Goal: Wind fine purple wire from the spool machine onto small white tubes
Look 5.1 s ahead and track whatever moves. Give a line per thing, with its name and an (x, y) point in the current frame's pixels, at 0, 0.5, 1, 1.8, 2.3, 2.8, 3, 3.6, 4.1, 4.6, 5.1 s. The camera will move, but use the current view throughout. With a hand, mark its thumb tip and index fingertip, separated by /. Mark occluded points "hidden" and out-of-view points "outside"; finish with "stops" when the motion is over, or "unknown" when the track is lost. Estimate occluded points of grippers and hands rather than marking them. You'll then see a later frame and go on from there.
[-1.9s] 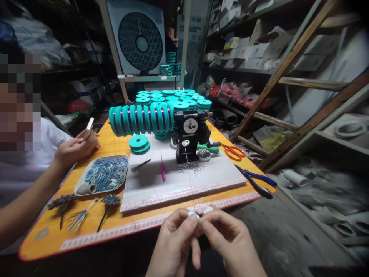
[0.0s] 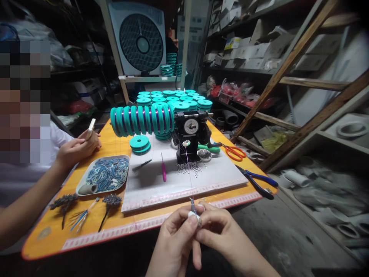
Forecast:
left hand: (198, 215)/(200, 224) (202, 215)/(202, 224) (204, 216)/(205, 224) (198, 215)/(198, 227) (196, 216)/(198, 226) (197, 225)/(198, 224) (196, 223)/(197, 226) (200, 223)/(200, 225) (201, 222)/(199, 225) (199, 222)/(198, 225) (196, 221)/(195, 221)
right hand: (194, 232)/(193, 234) (196, 234)/(196, 232) (198, 234)/(198, 232) (197, 227)/(199, 239) (198, 229)/(197, 238) (196, 228)/(197, 240) (196, 227)/(197, 240) (196, 227)/(197, 240) (196, 226)/(197, 239) (196, 228)/(196, 240) (199, 227)/(195, 234)

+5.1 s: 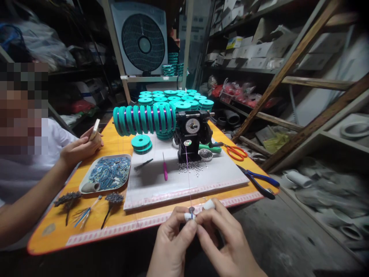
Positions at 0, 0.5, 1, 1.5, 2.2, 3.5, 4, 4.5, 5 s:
left hand: (197, 219)/(196, 219) (192, 220)/(190, 219) (193, 220)/(191, 220) (192, 218)/(193, 226) (194, 217)/(197, 226) (195, 220)/(196, 220) (194, 220)/(192, 228) (195, 220)/(194, 222) (195, 220)/(195, 223)
right hand: (200, 225)/(196, 232) (206, 225)/(201, 227) (199, 201)/(192, 191) (183, 184)/(181, 189) (185, 183)/(184, 189) (200, 202)/(200, 205) (194, 212)/(183, 197) (197, 215)/(186, 218) (203, 222)/(184, 216)

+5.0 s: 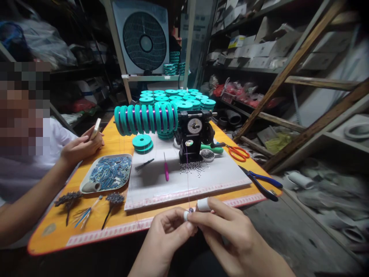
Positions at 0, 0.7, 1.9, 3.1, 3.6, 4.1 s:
small grey and blue tube bundle: (191, 212) (191, 211) (188, 214) (181, 230) (181, 238) (181, 247)
fine purple wire: (189, 186) (189, 185) (185, 185) (182, 193) (179, 196) (176, 199)
left hand: (197, 223)/(197, 225) (196, 217)/(196, 224) (188, 216)/(185, 224) (178, 243)/(173, 252) unknown
right hand: (206, 225)/(186, 218) (211, 224)/(191, 220) (197, 231)/(193, 236) (194, 260)/(194, 272) unknown

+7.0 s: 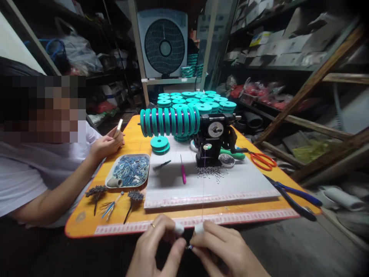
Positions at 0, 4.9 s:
right hand: (200, 245)/(192, 254) (214, 200)/(194, 203)

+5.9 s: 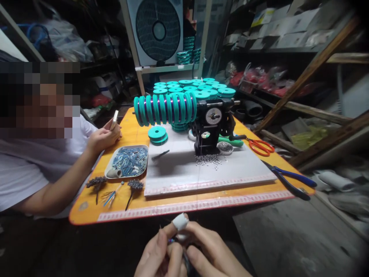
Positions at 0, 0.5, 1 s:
small grey and blue tube bundle: (183, 250) (191, 238) (194, 238)
right hand: (189, 252)/(174, 226) (194, 238)/(186, 240) (201, 229)/(196, 245)

